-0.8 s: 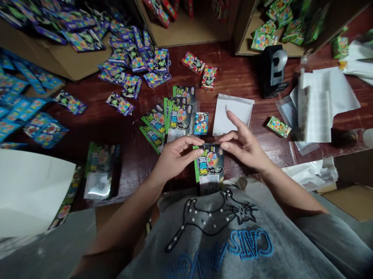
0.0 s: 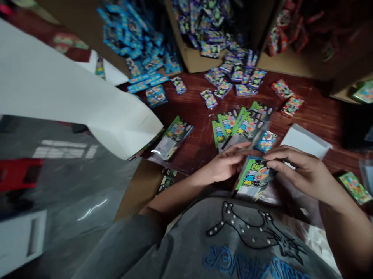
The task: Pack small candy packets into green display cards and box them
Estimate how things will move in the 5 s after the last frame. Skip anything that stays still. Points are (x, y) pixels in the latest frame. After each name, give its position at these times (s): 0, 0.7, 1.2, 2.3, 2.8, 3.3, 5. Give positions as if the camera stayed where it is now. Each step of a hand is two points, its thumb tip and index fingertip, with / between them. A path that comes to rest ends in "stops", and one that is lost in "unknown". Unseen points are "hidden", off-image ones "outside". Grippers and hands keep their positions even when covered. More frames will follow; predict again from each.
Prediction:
green display card with candy packet: (254, 177) (178, 135) (177, 129) (177, 129) hidden hidden hidden
green display card in clear sleeve: (242, 130) (237, 141) (177, 165) (224, 147) (238, 151) (253, 154) hidden
left hand: (250, 162)/(260, 154) (186, 141)/(171, 121) unknown
right hand: (267, 166)/(262, 160) (223, 133)/(224, 119) (196, 145)/(195, 128) (234, 169)/(240, 147) (287, 160)/(297, 151) (305, 173)/(314, 156) outside

